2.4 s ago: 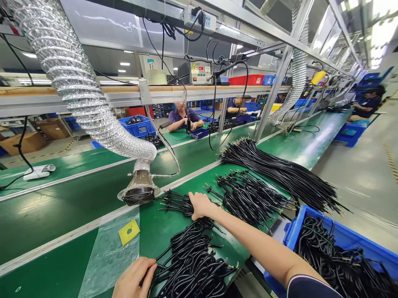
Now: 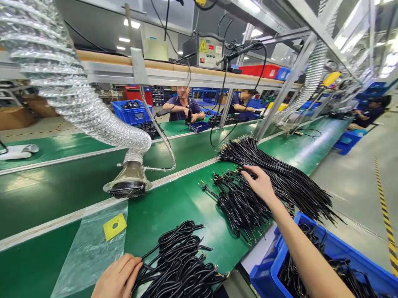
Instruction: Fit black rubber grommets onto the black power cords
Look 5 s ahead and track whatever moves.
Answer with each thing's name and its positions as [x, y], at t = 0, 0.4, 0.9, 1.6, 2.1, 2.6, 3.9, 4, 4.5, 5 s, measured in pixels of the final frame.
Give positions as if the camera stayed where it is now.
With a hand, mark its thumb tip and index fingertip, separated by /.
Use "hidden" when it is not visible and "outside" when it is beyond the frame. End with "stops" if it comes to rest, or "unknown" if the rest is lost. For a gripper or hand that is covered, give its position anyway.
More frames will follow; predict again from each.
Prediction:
bunch of black power cords with grommets: [250, 189] [239, 191] stops
bundled black power cord: hidden hidden hidden hidden [169, 254] [171, 239] [171, 217] stops
black rubber grommet: hidden hidden hidden hidden outside [80, 229] [88, 228] [85, 229] [114, 221] [116, 222]
right hand: [241, 173]/[241, 168] outside/[155, 258] outside/[168, 257] [154, 246]/[152, 239] [149, 258]/[149, 257] [140, 225]/[138, 229] [133, 227]/[128, 225] [131, 228]/[129, 226] [132, 217]/[131, 221] [130, 220]/[130, 227]

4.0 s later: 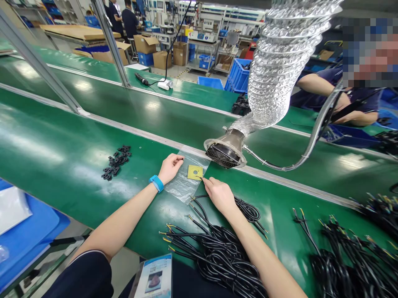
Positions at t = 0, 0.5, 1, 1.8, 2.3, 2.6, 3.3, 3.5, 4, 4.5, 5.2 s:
bundled black power cord: [244, 209] [248, 212] [248, 210] [249, 210] [249, 211] [248, 213] [249, 211] [249, 211] [250, 210] [254, 204] [263, 204]
bundled black power cord: hidden hidden hidden hidden hidden hidden hidden hidden hidden [237, 209] [245, 215]
black rubber grommet: [182, 159] [202, 171] [204, 173] [204, 178] [207, 183] [208, 184] [209, 184] [209, 182] [209, 184] [241, 180] [220, 178]
left hand: [182, 160]/[184, 159] [205, 171]/[205, 168] [206, 173]/[207, 170] [208, 179]/[204, 175] [211, 187]/[207, 182] [213, 186]/[210, 185] [213, 186]/[211, 184] [212, 187]/[210, 176] [213, 188]/[211, 182] [212, 201]/[209, 203] [217, 209]/[216, 204]
right hand: [206, 184]/[203, 180] [216, 179]/[210, 180] [214, 181]/[207, 184] [213, 182]/[209, 181] [213, 183]/[209, 189] [211, 183]/[208, 190] [211, 183]/[214, 196] [212, 182]/[210, 190] [211, 184]/[209, 193] [246, 181]/[239, 185] [233, 183]/[235, 183]

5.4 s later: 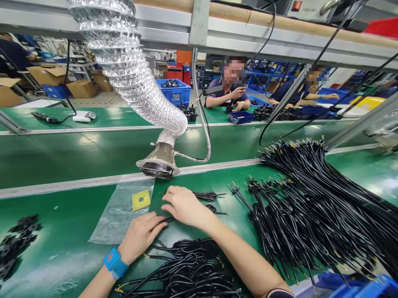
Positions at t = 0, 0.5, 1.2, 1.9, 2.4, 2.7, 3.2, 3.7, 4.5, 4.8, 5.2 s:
bundled black power cord: [202, 212] [198, 215] [191, 207] [198, 212] [201, 209] [201, 208] [200, 209] stops
black rubber grommet: hidden hidden hidden [12, 263] [43, 218] [59, 196] [82, 163] [87, 196] [147, 196] [147, 195] [150, 199]
left hand: [166, 222]/[165, 222] [150, 217]/[149, 223] [43, 235]/[47, 239] [8, 269]/[17, 266] unknown
right hand: [166, 206]/[168, 202] [154, 217]/[152, 227] [151, 201]/[150, 204] [161, 204]/[161, 209] [160, 206]/[157, 209] [161, 205]/[157, 206] [164, 205]/[161, 211] [163, 205]/[161, 213] [164, 203]/[162, 210] [162, 205]/[163, 213] [160, 206]/[163, 217]

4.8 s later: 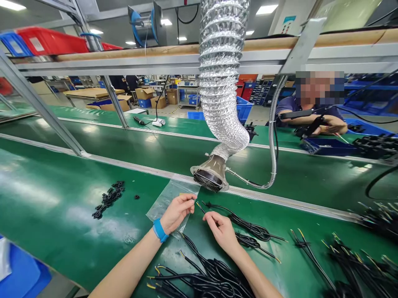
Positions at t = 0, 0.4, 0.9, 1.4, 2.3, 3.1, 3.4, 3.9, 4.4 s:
black rubber grommet: [195, 199] [197, 203] [196, 206] [195, 208] [199, 217] [201, 215] [201, 219] stops
left hand: [196, 201]/[197, 197] [196, 203]/[200, 199] [196, 208]/[200, 204] [196, 210]/[199, 205] [200, 221]/[199, 218] [202, 218]/[201, 215] [206, 220]/[204, 219] stops

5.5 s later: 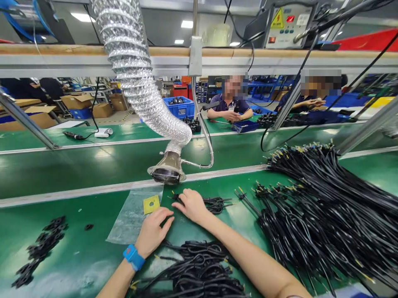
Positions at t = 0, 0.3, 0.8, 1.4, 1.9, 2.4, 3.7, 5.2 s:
bundled black power cord: [209, 207] [199, 209] [201, 204] [202, 201] [205, 201] [204, 198] [209, 201] [209, 201]
bundled black power cord: hidden hidden hidden hidden hidden hidden [193, 239] [195, 213]
left hand: [173, 214]/[175, 214] [174, 215]/[175, 218] [174, 217]/[177, 214] [179, 216]/[182, 204] [178, 215]/[180, 202] [177, 215]/[180, 202] [173, 214]/[179, 209] [84, 219]/[89, 218]
right hand: [173, 202]/[181, 198] [191, 215]/[190, 189] [195, 206]/[190, 199] [197, 196]/[197, 196] [197, 199]/[199, 194] [195, 201]/[194, 194] [181, 255]/[180, 242] [162, 205]/[158, 205]

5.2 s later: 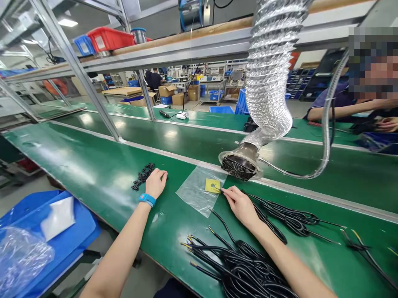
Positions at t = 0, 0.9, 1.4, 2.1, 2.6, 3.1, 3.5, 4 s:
bundled black power cord: [261, 219] [289, 233] [286, 228] [290, 229] [294, 230] [291, 231] stops
black rubber grommet: [165, 174] [223, 177] [231, 190] [236, 200] [236, 201] [235, 202] [234, 202] [238, 206]
left hand: [165, 172]/[167, 173] [226, 180]/[224, 176] [230, 193]/[234, 186] [232, 200]/[241, 198] [238, 200]/[240, 199] [237, 202]/[242, 194] [234, 199]/[235, 187] [235, 204]/[242, 191]
right hand: [224, 192]/[217, 190] [238, 194]/[232, 195] [241, 200]/[235, 201] [239, 202]/[234, 204] [241, 201]/[238, 208] [239, 200]/[235, 211] [241, 201]/[236, 207] [239, 203]/[237, 214]

